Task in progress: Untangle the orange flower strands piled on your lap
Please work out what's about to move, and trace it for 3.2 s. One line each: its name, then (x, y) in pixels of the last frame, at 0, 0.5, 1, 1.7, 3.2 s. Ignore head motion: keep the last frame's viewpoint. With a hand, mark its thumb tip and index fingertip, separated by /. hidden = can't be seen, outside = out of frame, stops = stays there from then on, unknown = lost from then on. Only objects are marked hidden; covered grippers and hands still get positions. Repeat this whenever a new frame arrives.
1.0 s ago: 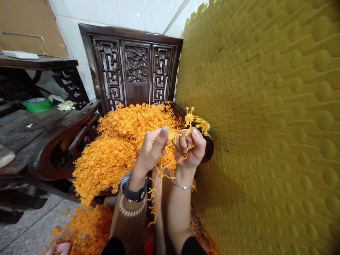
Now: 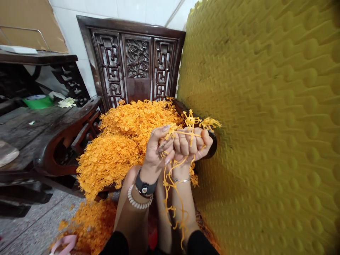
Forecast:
orange flower strand bunch: (182, 133) (180, 133) (178, 134) (188, 138) (144, 129)
left hand: (163, 122)/(155, 141) (171, 124)/(172, 136) (166, 121)/(168, 141) (159, 116)/(154, 133) (138, 122)/(142, 142)
right hand: (212, 130)/(202, 148) (190, 137)/(197, 154) (181, 136)/(191, 153) (209, 132)/(198, 144) (151, 133)/(159, 148)

